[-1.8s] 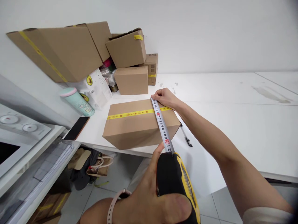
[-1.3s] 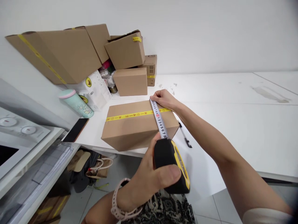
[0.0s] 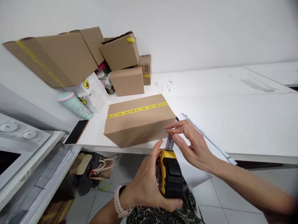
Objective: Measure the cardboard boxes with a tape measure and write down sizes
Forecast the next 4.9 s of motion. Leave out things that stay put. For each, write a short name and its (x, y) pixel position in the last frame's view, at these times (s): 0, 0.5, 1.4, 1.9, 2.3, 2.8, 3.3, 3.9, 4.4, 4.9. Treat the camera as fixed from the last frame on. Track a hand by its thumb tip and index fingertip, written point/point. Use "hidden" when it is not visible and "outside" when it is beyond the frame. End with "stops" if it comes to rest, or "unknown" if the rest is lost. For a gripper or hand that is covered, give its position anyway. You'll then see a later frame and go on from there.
yellow and black tape measure: (170, 175) (140, 151) (106, 91) (120, 88) (118, 87) stops
cardboard box with yellow tape stripe: (139, 120) (139, 119) (132, 97) stops
black and clear pen: (183, 129) (183, 129) (183, 129) (183, 129) (183, 127) (174, 125) (159, 120) (165, 118) (166, 121) (165, 121)
white paper pad: (200, 156) (200, 156) (200, 156) (200, 156) (200, 156) (172, 148) (174, 144) stops
left hand: (182, 208)/(159, 140) (145, 161)/(133, 131) (116, 97)/(102, 74) (121, 92)/(122, 77) (173, 161)/(178, 136) (150, 146)/(161, 140) (153, 144)/(161, 134) (155, 142)/(158, 133) stops
right hand: (174, 136)/(168, 135) (172, 126)/(174, 119) (149, 86)/(152, 90) (154, 89)/(156, 93) (181, 123)/(188, 124) (172, 124)/(168, 122) (151, 114)/(149, 119) (150, 120)/(152, 123) (150, 123)/(154, 124) (150, 124)/(153, 125)

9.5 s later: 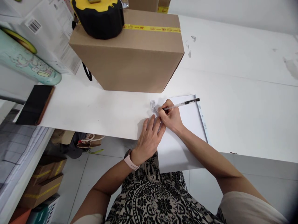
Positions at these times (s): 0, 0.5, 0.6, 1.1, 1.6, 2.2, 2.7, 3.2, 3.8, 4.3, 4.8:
yellow and black tape measure: (99, 16) (99, 16) (99, 16) (99, 16) (99, 16) (99, 16) (99, 16) (76, 16) (57, 73) (66, 35) (101, 19)
cardboard box with yellow tape stripe: (129, 52) (129, 52) (129, 52) (129, 52) (129, 52) (129, 52) (129, 52) (129, 52) (136, 55) (138, 77) (142, 74)
black and clear pen: (179, 105) (179, 105) (179, 104) (179, 105) (179, 105) (169, 115) (172, 138) stops
left hand: (158, 134)/(164, 122) (158, 134)/(164, 122) (158, 134)/(164, 123) (158, 134)/(164, 123) (158, 134)/(164, 122) (156, 138)/(165, 125) (100, 39)/outside (68, 4)/outside outside/(44, 56) outside/(50, 8) unknown
right hand: (159, 110)/(164, 110) (160, 110)/(163, 110) (160, 110)/(163, 110) (159, 110)/(163, 111) (159, 109)/(164, 110) (172, 107)/(162, 102) (175, 101)/(171, 97) (177, 99)/(172, 96) (183, 60)/(175, 52) (176, 45)/(175, 37) outside/(158, 36)

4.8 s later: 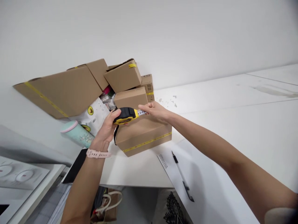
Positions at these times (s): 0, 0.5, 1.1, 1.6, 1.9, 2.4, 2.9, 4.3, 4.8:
yellow and black tape measure: (124, 116) (99, 131) (95, 134) (93, 137) (107, 175) (177, 175) (185, 183) (99, 138) (104, 114)
cardboard box with yellow tape stripe: (143, 134) (143, 134) (143, 134) (143, 134) (143, 134) (143, 134) (143, 134) (138, 119) (142, 125)
left hand: (121, 110)/(125, 111) (94, 124)/(98, 126) (91, 126)/(97, 129) (89, 130)/(93, 132) (93, 176)/(108, 165) (166, 169)/(183, 167) (176, 177)/(186, 170) (96, 140)/(101, 128) (103, 108)/(107, 106)
right hand: (138, 105)/(146, 114) (159, 106)/(166, 114) (156, 110)/(162, 113) (157, 108)/(165, 109) (153, 83)/(158, 89) (141, 106)/(146, 106) (141, 107)/(147, 108) (160, 108)/(163, 110) (158, 106)/(162, 104)

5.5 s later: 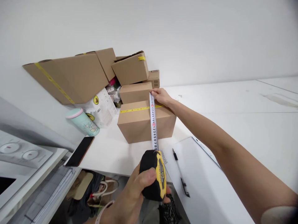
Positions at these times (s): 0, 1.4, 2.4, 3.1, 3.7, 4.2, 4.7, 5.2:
yellow and black tape measure: (154, 175) (145, 151) (160, 138) (177, 135) (177, 135) (172, 134) (164, 198) (176, 190)
left hand: (154, 166)/(161, 167) (151, 133)/(155, 140) (161, 120)/(170, 126) (194, 136)/(165, 119) (189, 139)/(163, 121) (182, 140)/(159, 122) outside/(166, 165) (182, 209)/(166, 158)
right hand: (150, 92)/(148, 95) (150, 99)/(151, 101) (151, 100)/(150, 102) (151, 100)/(151, 102) (150, 100)/(152, 103) (151, 95)/(152, 98) (192, 124)/(191, 125) (186, 166)/(179, 168)

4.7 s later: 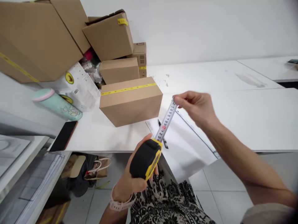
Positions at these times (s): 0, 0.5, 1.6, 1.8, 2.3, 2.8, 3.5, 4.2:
yellow and black tape measure: (146, 160) (158, 155) (137, 130) stops
black and clear pen: (163, 137) (163, 137) (163, 137) (163, 137) (163, 137) (163, 137) (180, 127) (169, 122)
left hand: (159, 182)/(150, 138) (162, 167)/(150, 133) (168, 122)/(169, 118) (163, 133)/(162, 125) (148, 141)/(158, 136) (174, 140)/(174, 144) (160, 152)/(161, 138) (156, 147)/(160, 138)
right hand: (173, 99)/(173, 100) (167, 137)/(161, 139) (150, 136)/(153, 128) (145, 135)/(149, 132) (149, 139)/(151, 138) (167, 118)/(164, 120) (167, 120)/(170, 123) (154, 126)/(159, 128)

